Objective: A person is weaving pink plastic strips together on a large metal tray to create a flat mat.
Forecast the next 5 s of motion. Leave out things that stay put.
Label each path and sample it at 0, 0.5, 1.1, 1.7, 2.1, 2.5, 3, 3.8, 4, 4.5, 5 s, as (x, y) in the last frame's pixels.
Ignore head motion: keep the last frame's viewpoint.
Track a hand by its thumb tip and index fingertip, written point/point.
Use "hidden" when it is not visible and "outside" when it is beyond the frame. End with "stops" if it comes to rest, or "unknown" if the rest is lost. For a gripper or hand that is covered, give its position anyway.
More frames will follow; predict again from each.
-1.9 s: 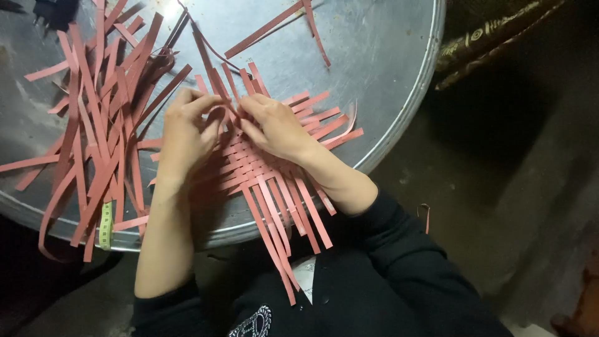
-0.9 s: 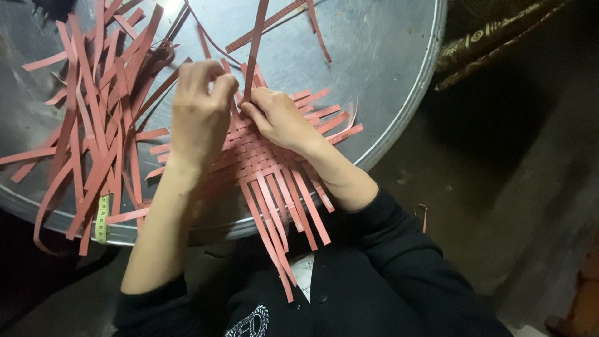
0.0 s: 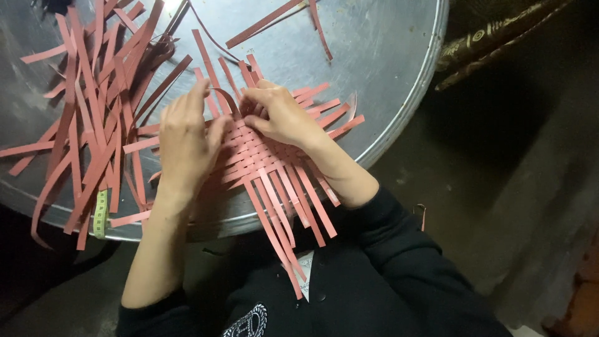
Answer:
left hand: (229, 119)/(209, 83) (237, 136)/(230, 123) (223, 133)/(226, 137) (156, 75)/(183, 82) (219, 127)/(209, 109) (226, 140)/(210, 108) (217, 133)/(230, 130) (221, 139)/(219, 128) (227, 148)/(221, 136) (265, 177)/(227, 158) (261, 178)/(222, 158)
right hand: (246, 119)/(239, 106) (249, 122)/(239, 107) (239, 124)/(228, 116) (223, 116)/(223, 119) (223, 113)/(233, 121) (227, 111)/(237, 122) (225, 126)/(229, 122) (231, 130)/(229, 120) (230, 128)/(224, 118) (231, 128)/(218, 116) (249, 135)/(217, 133)

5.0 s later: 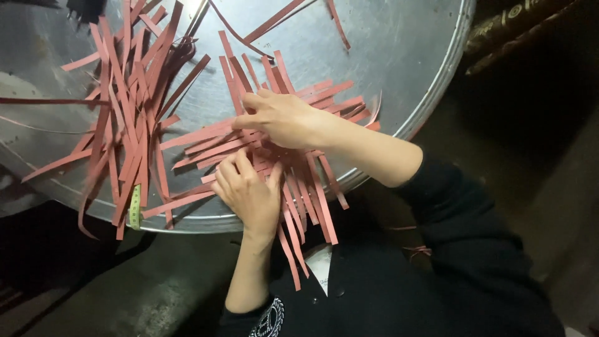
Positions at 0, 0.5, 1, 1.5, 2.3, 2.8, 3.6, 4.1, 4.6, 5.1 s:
left hand: (280, 169)/(243, 150) (279, 162)/(245, 154) (286, 169)/(246, 152) (291, 176)/(253, 160) (293, 180)/(263, 165) (266, 156)/(244, 136) (249, 135)/(237, 112) (266, 109)/(269, 99) (261, 115)/(271, 100) (259, 108)/(283, 98)
right hand: (268, 127)/(237, 125) (273, 127)/(237, 132) (276, 126)/(240, 128) (265, 140)/(244, 146) (287, 146)/(261, 161) (285, 156)/(283, 113) (270, 161)/(272, 112) (276, 160)/(287, 104) (279, 155)/(275, 109) (301, 126)/(298, 92)

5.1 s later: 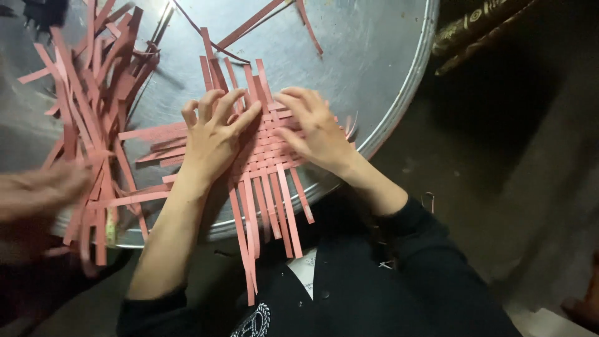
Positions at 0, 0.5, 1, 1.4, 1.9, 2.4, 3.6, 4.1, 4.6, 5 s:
left hand: (235, 115)/(258, 104) (237, 124)/(253, 107) (278, 154)/(281, 129) (276, 142)/(281, 121) (274, 145)/(278, 142) (276, 143)/(281, 141) (261, 136)/(267, 97) (265, 138)/(272, 103) (262, 134)/(271, 101) (260, 127)/(269, 111)
right hand: (278, 132)/(273, 98) (328, 141)/(327, 134) (334, 193)/(332, 185) (307, 171)/(292, 158) (309, 169)/(293, 151) (302, 166)/(287, 144) (295, 124)/(282, 117) (295, 125)/(278, 122) (295, 160)/(274, 152) (294, 156)/(281, 156)

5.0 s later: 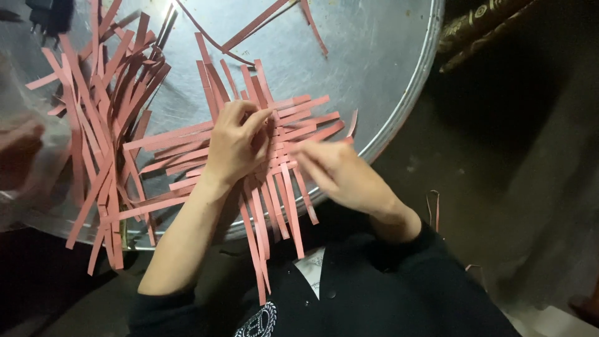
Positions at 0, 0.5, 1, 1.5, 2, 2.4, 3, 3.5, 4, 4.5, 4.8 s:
left hand: (263, 129)/(271, 112) (270, 125)/(255, 109) (275, 123)/(254, 116) (166, 91)/(138, 78) (161, 100)/(161, 93) (137, 105)/(127, 98) (140, 100)/(130, 104) (191, 102)/(175, 100) (269, 174)/(266, 153) (261, 178)/(280, 160) (252, 183)/(283, 161)
right hand: (298, 158)/(284, 158) (284, 105)/(274, 94) (286, 105)/(272, 98) (278, 91)/(275, 72) (253, 112)/(247, 111) (286, 107)/(276, 115) (314, 97)/(298, 106) (293, 90)/(281, 100) (299, 149)/(286, 149) (304, 154)/(289, 140) (306, 155)/(290, 144)

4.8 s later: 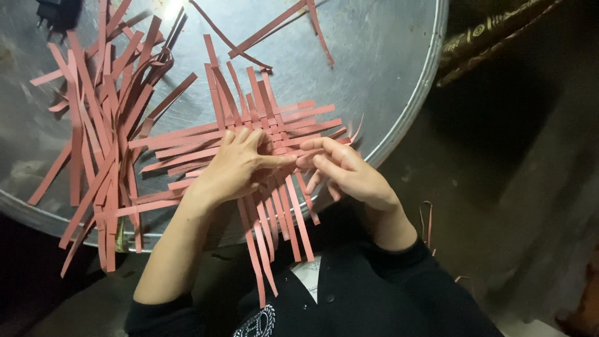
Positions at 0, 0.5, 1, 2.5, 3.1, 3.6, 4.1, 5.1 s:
woven pink strip mat: (261, 151) (260, 152) (260, 151) (258, 142) (248, 126) stops
long pink plastic strip: hidden hidden hidden hidden hidden (66, 27) (116, 71) outside
left hand: (258, 183)/(290, 163) (261, 183)/(285, 167) (288, 172)/(281, 167) (269, 139)/(266, 134) (119, 76)/(112, 74) (59, 31)/(69, 35) (227, 65)/(229, 58) (112, 29)/(122, 43)
right hand: (315, 158)/(299, 147) (311, 150)/(293, 144) (298, 125)/(285, 123) (286, 125)/(274, 123) (249, 48)/(240, 40) (240, 61)/(232, 54) (242, 55)/(220, 42) outside

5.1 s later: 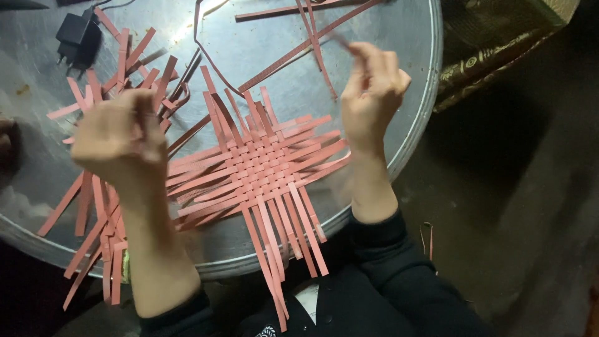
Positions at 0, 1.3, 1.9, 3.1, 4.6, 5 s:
woven pink strip mat: (262, 168) (256, 173) (248, 176) (252, 176) (253, 176) (256, 170)
long pink plastic strip: (332, 36) (472, 227) (237, 51) (222, 63) (241, 56) (204, 67)
left hand: (138, 87)/(144, 97) (222, 140)/(219, 120) (217, 136)/(199, 110) (221, 139)/(216, 116) (223, 150)/(211, 123) (224, 144)/(220, 126)
right hand: (360, 56)/(351, 48) (423, 170)/(443, 178) (263, 121)/(255, 108) (260, 122)/(251, 117) (259, 118)/(253, 112) (269, 108)/(261, 107)

